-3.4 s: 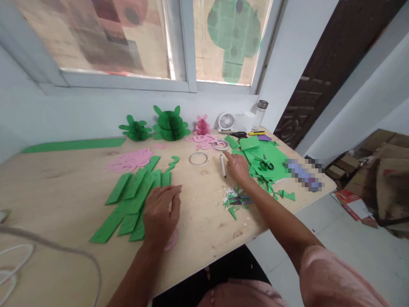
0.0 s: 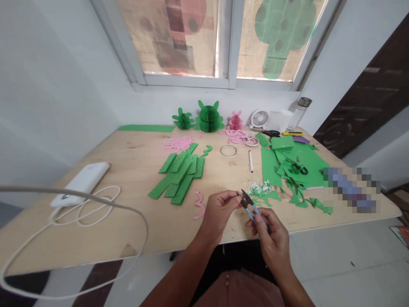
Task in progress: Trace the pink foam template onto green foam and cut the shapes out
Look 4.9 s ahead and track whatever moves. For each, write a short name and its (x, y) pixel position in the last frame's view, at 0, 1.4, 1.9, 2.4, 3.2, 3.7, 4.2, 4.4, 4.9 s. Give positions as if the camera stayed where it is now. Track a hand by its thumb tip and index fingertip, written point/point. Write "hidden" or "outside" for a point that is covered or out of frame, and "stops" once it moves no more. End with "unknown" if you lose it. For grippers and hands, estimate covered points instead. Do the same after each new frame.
blue-handled thread snips: (250, 206) (250, 209) (247, 210) (247, 204) (240, 202) (234, 188) (233, 185) (232, 185) (226, 179)
short green foam strip with traced outline: (167, 163) (167, 163) (167, 163) (167, 163) (161, 157) (219, 186) (229, 190) (226, 190) (218, 191)
left hand: (244, 199)/(245, 200) (226, 178)/(229, 189) (239, 191)/(238, 197) (175, 174)/(175, 165) (150, 166)/(153, 166) (206, 196)/(212, 192) (217, 205)/(224, 200) (216, 207)/(223, 202) (214, 184)/(215, 181)
right hand: (256, 216)/(251, 214) (256, 216)/(252, 219) (255, 218)/(250, 220) (255, 208)/(252, 207) (247, 210)/(246, 208) (235, 191)/(237, 192) (232, 186)/(238, 190) (229, 188)/(236, 189) (225, 186)/(231, 185)

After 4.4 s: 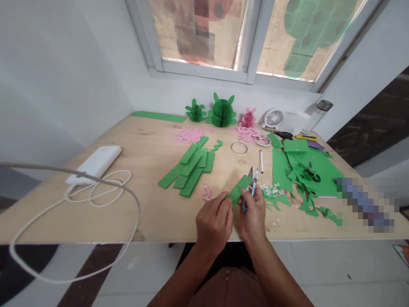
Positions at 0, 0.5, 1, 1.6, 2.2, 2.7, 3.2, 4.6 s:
blue-handled thread snips: (251, 186) (247, 179) (244, 164) (235, 172) (233, 171) (239, 167) (242, 165) (229, 175)
short green foam strip with traced outline: (239, 189) (231, 190) (228, 167) (221, 161) (218, 159) (220, 156) (221, 155) (210, 152)
left hand: (227, 206)/(234, 201) (227, 182)/(228, 178) (231, 161)/(227, 163) (223, 157)/(218, 160) (219, 154)/(214, 158) (219, 154)/(212, 158) (228, 163)/(225, 166) (225, 159)/(224, 163)
right hand: (242, 187)/(248, 190) (238, 185)/(244, 185) (248, 159)/(239, 165) (234, 164)/(229, 169) (233, 165)/(228, 171) (230, 170)/(233, 177) (235, 166)/(234, 173) (229, 168)/(222, 177)

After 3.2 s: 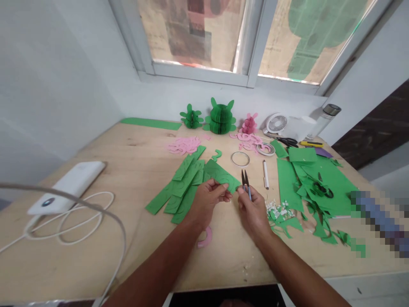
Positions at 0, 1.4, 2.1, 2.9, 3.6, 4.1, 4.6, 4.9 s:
blue-handled thread snips: (247, 186) (232, 201) (231, 199) stops
short green foam strip with traced outline: (222, 177) (210, 177) stops
right hand: (239, 188)/(238, 194) (232, 192)/(224, 201) (232, 192)/(225, 204) (230, 191)/(225, 202) (231, 191)/(226, 204) (231, 192)/(227, 207) (230, 191)/(226, 203) (231, 192)/(227, 203)

